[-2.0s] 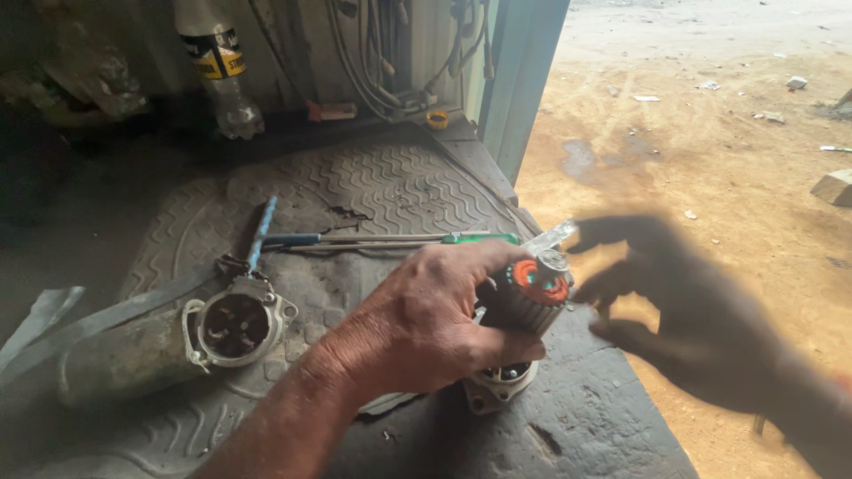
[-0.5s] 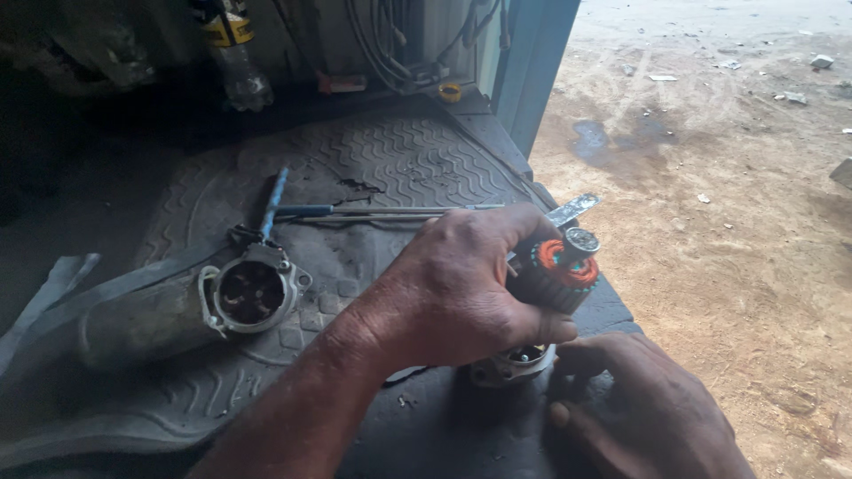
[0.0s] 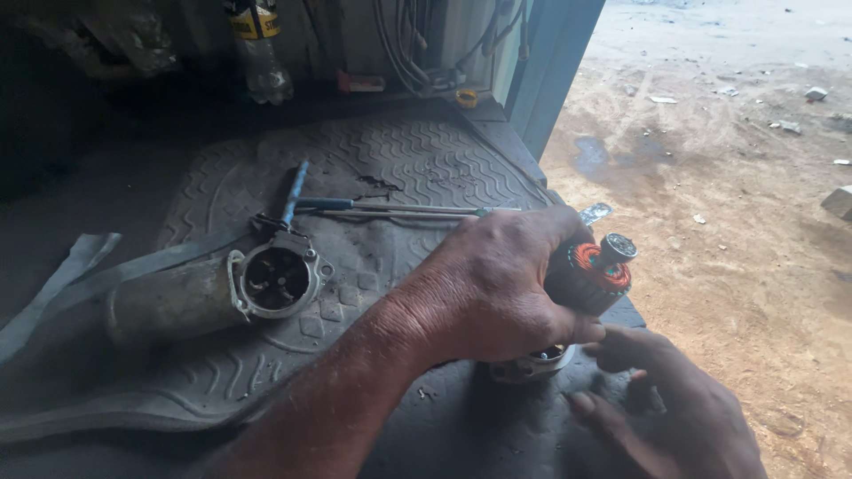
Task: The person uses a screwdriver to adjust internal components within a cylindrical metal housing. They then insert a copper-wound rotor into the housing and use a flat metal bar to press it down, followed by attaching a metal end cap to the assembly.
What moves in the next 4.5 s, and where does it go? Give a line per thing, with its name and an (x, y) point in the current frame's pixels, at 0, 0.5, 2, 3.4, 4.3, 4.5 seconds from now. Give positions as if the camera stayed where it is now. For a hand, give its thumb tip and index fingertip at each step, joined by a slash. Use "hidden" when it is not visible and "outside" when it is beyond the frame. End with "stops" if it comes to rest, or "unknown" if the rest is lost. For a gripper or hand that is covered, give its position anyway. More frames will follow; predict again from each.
copper-wound rotor: (590, 277) (592, 279) (623, 298) (588, 303) (573, 293) (573, 295)
metal end cap with red wire: (532, 362) (535, 367) (524, 351) (561, 347) stops
left hand: (595, 342)/(579, 261) (600, 338)/(597, 267) (626, 345)/(645, 270) (602, 343)/(627, 273) (590, 346)/(596, 261) (586, 346)/(599, 258)
right hand: (574, 399)/(603, 339) (535, 394)/(571, 276) (548, 406)/(552, 312) (607, 355)/(591, 306) (603, 366)/(586, 306) (602, 363)/(591, 304)

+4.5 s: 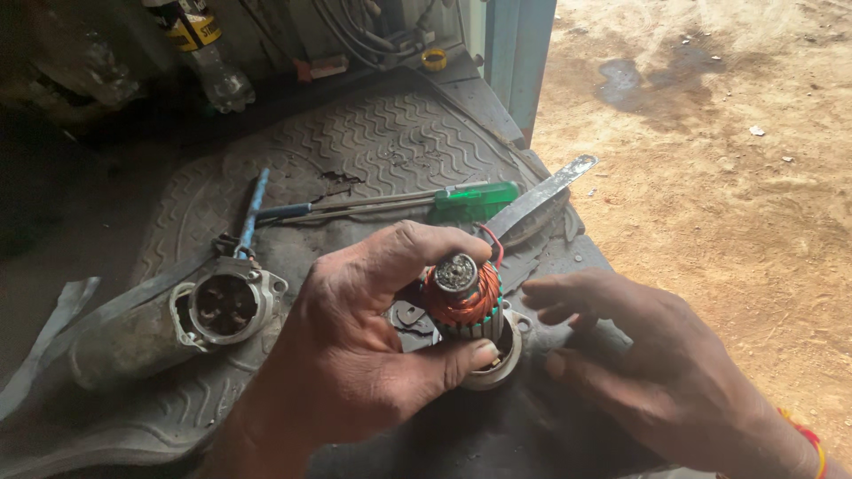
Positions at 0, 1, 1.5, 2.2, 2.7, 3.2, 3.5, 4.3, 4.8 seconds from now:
copper-wound rotor: (466, 302) (445, 295) (438, 296) (449, 316) (455, 312) (465, 311) (454, 300) (456, 313) (478, 340)
metal end cap with red wire: (486, 357) (468, 373) (473, 370) (462, 355) (468, 350) (464, 355) (467, 366) (471, 374) (451, 378)
left hand: (491, 357)/(487, 255) (474, 353)/(465, 254) (468, 349)/(457, 245) (474, 377)/(454, 287) (485, 369)/(453, 284) (501, 369)/(467, 293) (494, 344)/(471, 269) (500, 364)/(466, 286) (512, 408)/(476, 296)
right hand: (546, 359)/(532, 291) (519, 402)/(482, 346) (520, 395)/(499, 340) (522, 387)/(488, 340) (534, 374)/(488, 321) (510, 372)/(472, 321) (519, 379)/(477, 321) (514, 385)/(488, 345) (554, 402)/(562, 271)

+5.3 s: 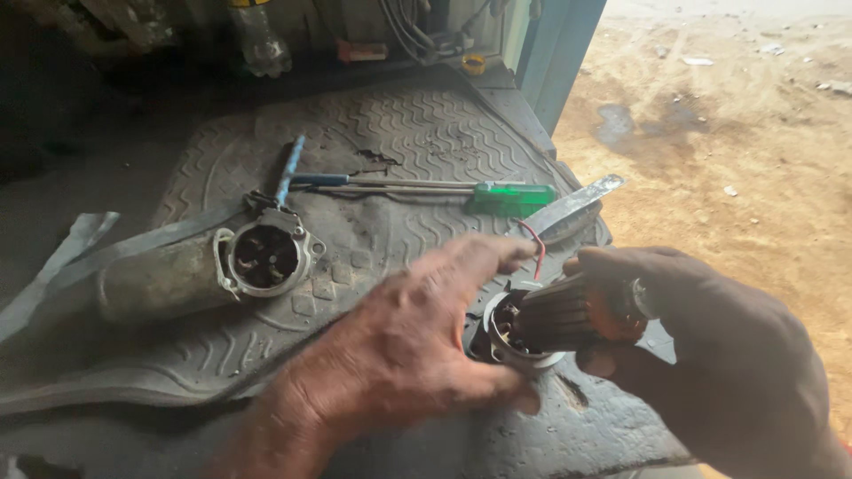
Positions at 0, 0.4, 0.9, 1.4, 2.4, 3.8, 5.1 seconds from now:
copper-wound rotor: (583, 311) (595, 304) (590, 285) (588, 267) (565, 249) (556, 211) (551, 207)
metal end cap with red wire: (522, 331) (525, 339) (534, 331) (541, 331) (544, 332) hidden (545, 313)
left hand: (524, 397)/(527, 253) (539, 368)/(523, 282) (536, 372)/(519, 268) (536, 359)/(518, 271) (579, 381)/(506, 252) (589, 236)/(569, 194) (590, 232)/(569, 197)
right hand: (583, 359)/(595, 261) (632, 342)/(619, 252) (581, 325)/(619, 195) (581, 294)/(594, 174) (561, 289)/(535, 146) (585, 279)/(560, 152) (723, 220)/(708, 197)

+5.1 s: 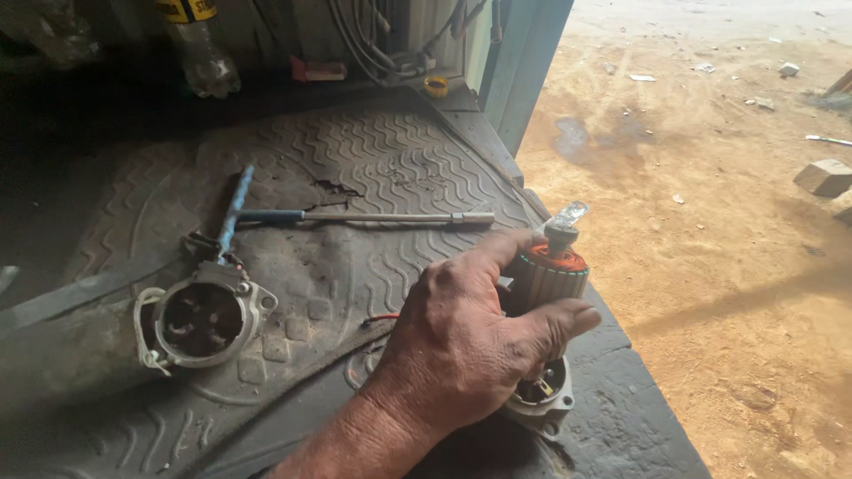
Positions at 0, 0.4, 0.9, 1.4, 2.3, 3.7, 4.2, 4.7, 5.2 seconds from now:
copper-wound rotor: (547, 282) (546, 284) (552, 285) (553, 288) (550, 261) (550, 274) (562, 291) (575, 312) (577, 309)
green-handled screwdriver: hidden (795, 355) (725, 389) (772, 344) outside outside (488, 274) (722, 406) (657, 473)
left hand: (597, 319)/(565, 266) (592, 317)/(563, 267) (603, 317)/(569, 265) (597, 330)/(552, 250) (575, 327)/(545, 251) (550, 321)/(546, 260) (607, 372)/(630, 277) (630, 384)/(584, 292) (633, 380)/(584, 293)
right hand: (719, 280)/(701, 254) (807, 319)/(774, 299) (751, 401)/(744, 362) (602, 393)/(613, 364) outside outside (577, 425)/(565, 422) (747, 428)/(740, 417) outside

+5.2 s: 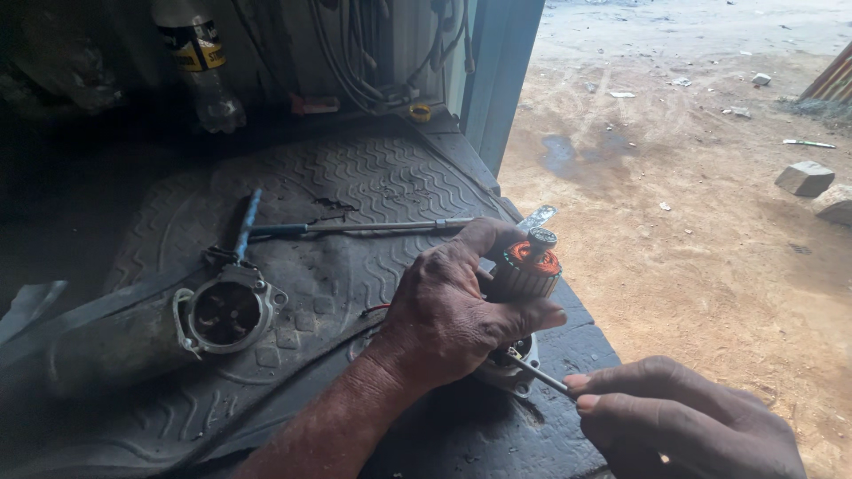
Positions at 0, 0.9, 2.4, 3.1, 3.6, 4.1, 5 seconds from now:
copper-wound rotor: (526, 274) (527, 276) (514, 292) (528, 284) (528, 276) (548, 280) (545, 276)
green-handled screwdriver: (599, 402) (551, 391) (741, 360) (733, 360) (700, 338) (677, 360) (662, 377)
left hand: (565, 320)/(534, 263) (567, 323)/(534, 258) (546, 328)/(513, 266) (546, 314)/(530, 250) (562, 303)/(526, 235) (573, 310)/(555, 247) (575, 297)/(531, 247)
right hand: (601, 429)/(587, 408) (572, 426)/(551, 405) (770, 360)/(752, 346) (721, 356)/(709, 339) (684, 355)/(679, 334) (677, 385)/(661, 362) (632, 362)/(611, 347)

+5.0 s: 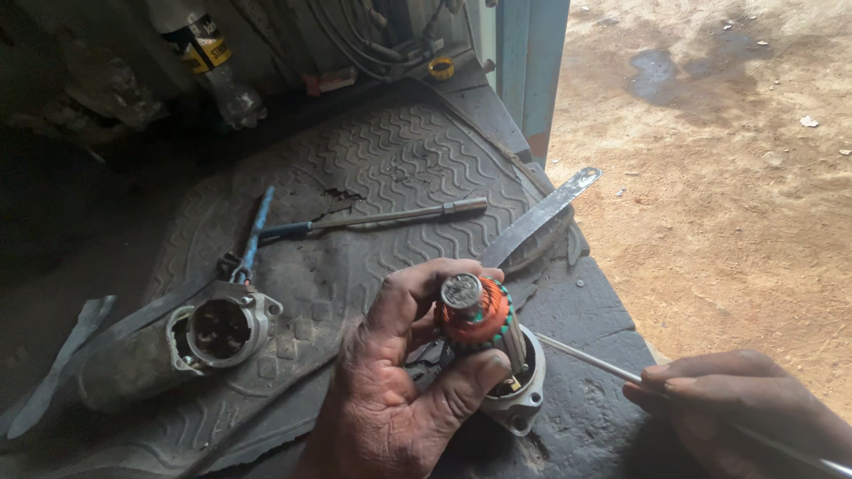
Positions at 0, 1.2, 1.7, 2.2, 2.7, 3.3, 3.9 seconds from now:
copper-wound rotor: (479, 325) (473, 332) (497, 349) (489, 361) (502, 345) (491, 355) (434, 321)
green-handled screwdriver: (712, 415) (599, 448) outside (804, 462) (784, 396) (750, 282) (369, 248)
left hand: (503, 364)/(476, 277) (501, 379)/(469, 289) (549, 414)/(498, 301) (542, 379)/(441, 300) (555, 382)/(502, 288) (575, 416)/(483, 308) (484, 338)/(459, 302)
right hand: (680, 383)/(653, 360) (532, 448)/(549, 346) (607, 461)/(602, 388) (629, 434)/(619, 380) (624, 412)/(618, 370) (664, 323)/(656, 276) (474, 214)/(471, 171)

